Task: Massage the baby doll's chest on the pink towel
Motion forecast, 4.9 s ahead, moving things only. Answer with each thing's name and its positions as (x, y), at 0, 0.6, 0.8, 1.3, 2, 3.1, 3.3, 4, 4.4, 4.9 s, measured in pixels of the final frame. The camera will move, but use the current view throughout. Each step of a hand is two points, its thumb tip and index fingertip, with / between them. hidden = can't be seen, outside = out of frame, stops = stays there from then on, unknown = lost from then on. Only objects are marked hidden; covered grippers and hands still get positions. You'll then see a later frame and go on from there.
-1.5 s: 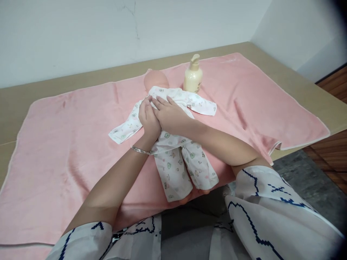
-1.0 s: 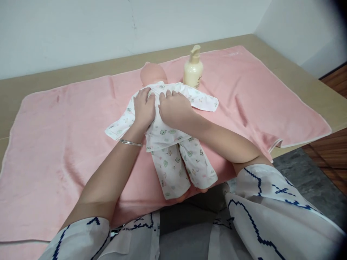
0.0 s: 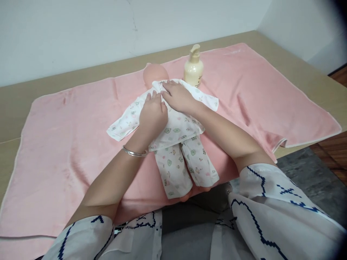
left hand: (168, 103)/(165, 95) (158, 95)/(155, 90) (157, 94)/(155, 91) (160, 99)/(158, 95) (155, 98)/(156, 97) (160, 96)/(155, 88) (159, 96)/(154, 88) (158, 96)/(154, 87) (164, 101)/(161, 91) (157, 95)/(155, 89)
right hand: (163, 91)/(162, 88) (159, 95)/(162, 83) (159, 96)/(161, 83) (160, 98)/(162, 91) (160, 98)/(160, 99) (161, 95)/(162, 95) (162, 94)/(162, 92) (163, 96)/(159, 85) (163, 93)/(159, 87) (160, 98)/(159, 95)

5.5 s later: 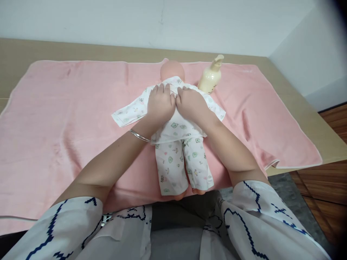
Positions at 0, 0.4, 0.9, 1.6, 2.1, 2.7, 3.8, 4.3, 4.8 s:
left hand: (174, 93)/(173, 86) (174, 95)/(175, 88) (178, 101)/(176, 91) (173, 94)/(172, 85) (173, 94)/(173, 85) (170, 92)/(169, 88) (173, 93)/(168, 85) (172, 93)/(168, 85) (175, 100)/(170, 89)
right hand: (178, 96)/(176, 94) (178, 93)/(176, 92) (180, 89)/(177, 90) (179, 91)/(177, 84) (179, 91)/(177, 84) (177, 93)/(179, 92) (178, 93)/(176, 82) stops

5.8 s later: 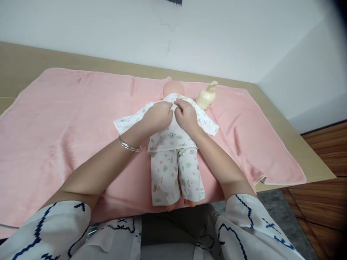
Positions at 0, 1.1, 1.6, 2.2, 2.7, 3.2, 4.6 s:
left hand: (169, 110)/(173, 112) (180, 81)/(196, 88) (160, 77)/(188, 89) (165, 105)/(170, 101) (166, 108)/(169, 102) (166, 108)/(170, 103) (170, 108)/(169, 101)
right hand: (178, 109)/(172, 103) (184, 94)/(181, 79) (169, 111)/(171, 69) (172, 107)/(167, 99) (176, 108)/(179, 101) (176, 111)/(180, 103) (176, 111)/(175, 108)

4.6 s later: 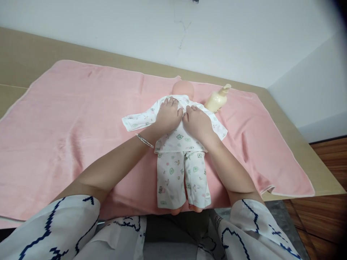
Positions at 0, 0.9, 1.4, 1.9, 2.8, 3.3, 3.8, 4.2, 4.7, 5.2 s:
left hand: (180, 109)/(179, 101) (184, 116)/(184, 109) (181, 109)/(179, 101) (181, 108)/(179, 101) (180, 110)/(181, 101) (183, 112)/(182, 101) (184, 112)/(183, 103) (184, 114)/(184, 108) (181, 108)/(178, 102) (180, 108)/(177, 101)
right hand: (187, 112)/(185, 109) (187, 109)/(186, 100) (187, 108)/(187, 100) (187, 108)/(188, 99) (188, 109)/(189, 102) (189, 110)/(189, 110) (190, 108)/(188, 103) (190, 107)/(188, 100) (188, 110)/(184, 108) (184, 113)/(186, 104)

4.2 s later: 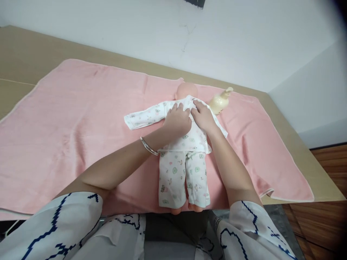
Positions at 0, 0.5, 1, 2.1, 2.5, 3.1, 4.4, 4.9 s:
left hand: (185, 115)/(186, 109) (183, 109)/(180, 103) (182, 109)/(179, 101) (183, 109)/(180, 101) (183, 110)/(180, 101) (185, 113)/(185, 107) (184, 110)/(182, 101) (184, 110)/(183, 101)
right hand: (192, 108)/(189, 102) (190, 111)/(186, 109) (186, 113)/(187, 105) (189, 109)/(190, 101) (188, 110)/(188, 100) (189, 110)/(189, 101) (189, 110)/(189, 101) (189, 110)/(190, 105)

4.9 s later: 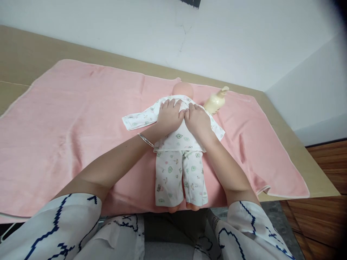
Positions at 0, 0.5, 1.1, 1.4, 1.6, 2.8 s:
left hand: (182, 110)/(180, 101) (181, 115)/(182, 111) (183, 119)/(183, 110) (184, 112)/(182, 102) (183, 111)/(182, 101) (181, 111)/(179, 101)

